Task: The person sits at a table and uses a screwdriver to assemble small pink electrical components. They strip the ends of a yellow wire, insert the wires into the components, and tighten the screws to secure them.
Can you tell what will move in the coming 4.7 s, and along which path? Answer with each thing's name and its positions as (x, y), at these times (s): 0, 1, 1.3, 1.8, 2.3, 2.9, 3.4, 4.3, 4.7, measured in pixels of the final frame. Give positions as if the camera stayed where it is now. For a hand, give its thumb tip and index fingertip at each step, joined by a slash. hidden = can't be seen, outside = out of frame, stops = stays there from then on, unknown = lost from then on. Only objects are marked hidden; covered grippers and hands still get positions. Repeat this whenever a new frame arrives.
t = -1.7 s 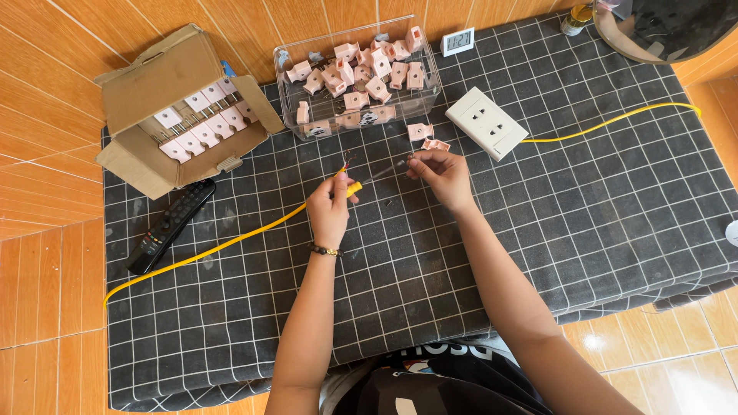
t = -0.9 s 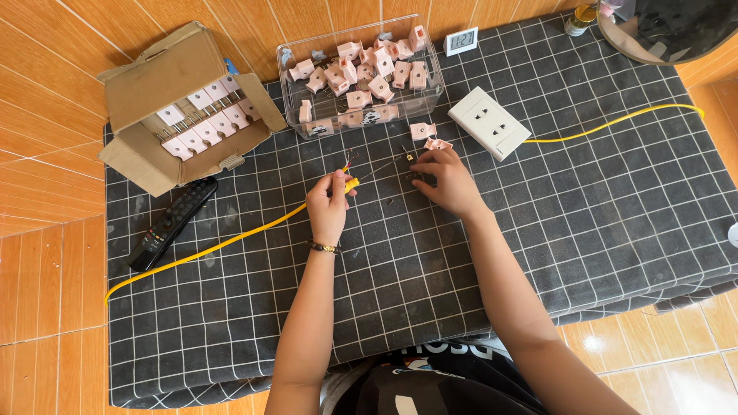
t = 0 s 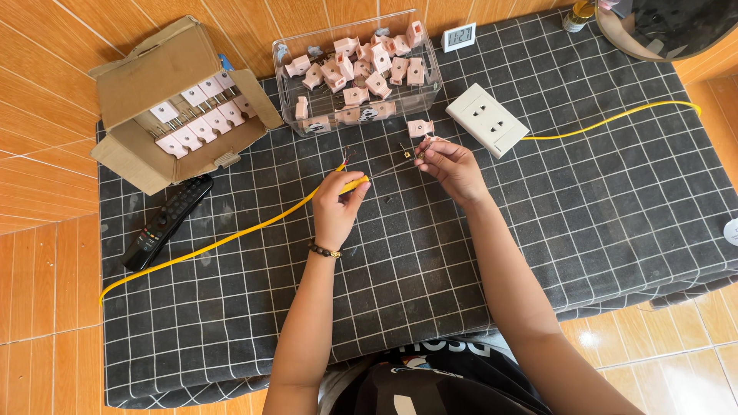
yellow-handled screwdriver: (366, 179) (369, 182) (370, 184) (372, 184) (371, 183) (367, 183) (369, 186) (401, 236) (404, 240)
brass plug pin: (419, 156) (422, 160) (423, 164) (422, 164) (419, 159) (415, 158) (415, 157) (414, 175) (414, 175)
round mirror: (666, 15) (666, 15) (666, 15) (666, 15) (666, 15) (666, 15) (666, 15) (666, 15) outside
left hand: (370, 179)/(364, 170) (371, 186)/(366, 179) (372, 189)/(369, 182) (373, 189)/(372, 184) (369, 183)/(369, 170) (362, 175)/(364, 177) (359, 172)/(366, 184) (404, 223)/(402, 221) (411, 230)/(404, 232)
right hand: (424, 146)/(420, 141) (431, 147)/(425, 139) (427, 152)/(422, 146) (423, 152)/(420, 146) (413, 153)/(415, 148) (408, 156)/(410, 149) (407, 154)/(409, 149) (486, 130)/(491, 109) outside

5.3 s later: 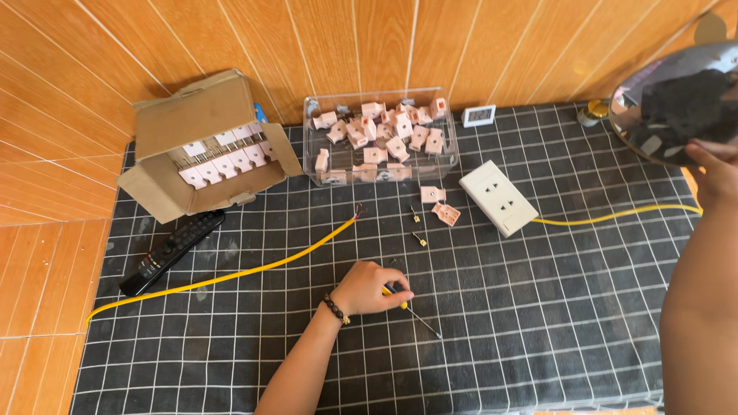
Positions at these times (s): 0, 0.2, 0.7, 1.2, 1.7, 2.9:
yellow-handled screwdriver: (405, 305) (405, 304) (403, 300) (403, 298) (404, 296) (386, 257)
round mirror: (683, 104) (676, 106) (645, 103) (642, 101) (640, 97) (658, 137)
left hand: (411, 295)/(405, 294) (411, 295)/(405, 293) (409, 290)/(404, 290) (408, 288)/(404, 287) (409, 286)/(403, 287) (383, 260)/(380, 253)
right hand: (677, 125)/(693, 120) (671, 120)/(697, 110) (661, 121)/(659, 92) (652, 128)/(647, 115) (645, 118)/(644, 97) outside/(403, 412)

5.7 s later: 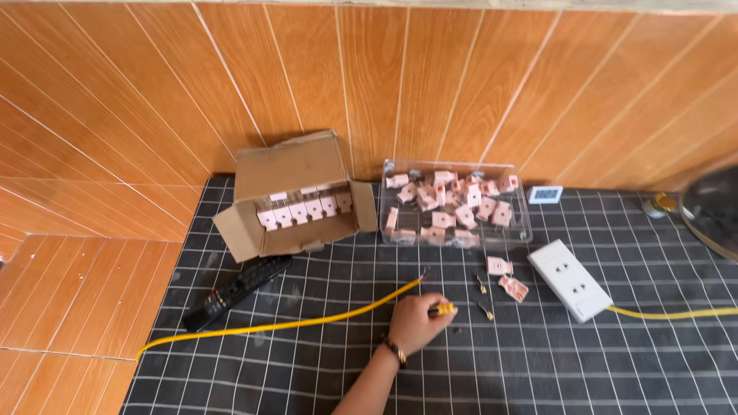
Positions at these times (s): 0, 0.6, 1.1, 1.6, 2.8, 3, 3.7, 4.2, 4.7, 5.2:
yellow-handled screwdriver: (450, 308) (444, 297) (440, 305) (437, 298) (439, 315) (439, 315) hidden hidden (435, 314) (425, 295)
yellow cable with stripped end: (280, 326) (280, 326) (280, 326) (280, 326) (281, 330) (285, 337) (292, 336) (292, 338) (292, 347) (292, 347)
brass plug pin: (488, 314) (488, 314) (488, 314) hidden (467, 289) (463, 292) (457, 303) stops
left hand: (457, 310)/(452, 312) (449, 303)/(446, 295) (451, 307)/(444, 306) (445, 299)/(441, 290) (414, 290)/(417, 284) (431, 307)/(436, 299) (436, 319)/(444, 314) (437, 322)/(444, 319) (430, 313)/(431, 305) (411, 303)/(416, 292)

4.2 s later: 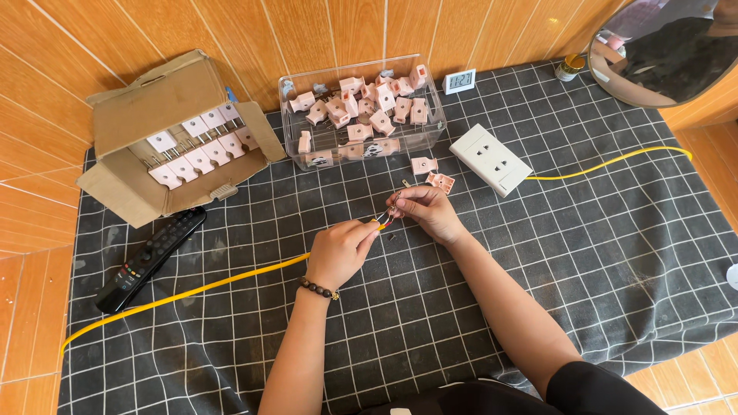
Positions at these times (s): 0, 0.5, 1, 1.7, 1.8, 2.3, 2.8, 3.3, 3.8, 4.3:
yellow-handled screwdriver: hidden (370, 225) (358, 208) (346, 208) (346, 208) (347, 212) (345, 213) (348, 214) (349, 216) (339, 207)
brass plug pin: (392, 210) (391, 211) (393, 208) (398, 194) stops
left hand: (373, 232)/(380, 228) (366, 225)/(366, 217) (344, 219)/(349, 209) (336, 209)/(335, 206) (337, 209)/(334, 207) (341, 211)/(338, 208) (338, 211)/(336, 209) (342, 214)/(346, 209) (341, 213)/(341, 202) (331, 211)/(332, 196)
right hand: (397, 201)/(392, 198) (394, 203)/(391, 202) (394, 200)/(390, 198) (403, 188)/(400, 185) stops

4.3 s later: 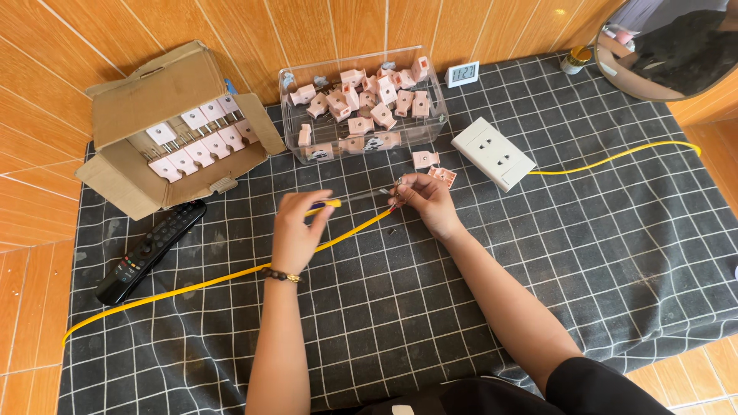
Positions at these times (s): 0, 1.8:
left hand: (330, 207)/(331, 191) (73, 326)/(53, 318)

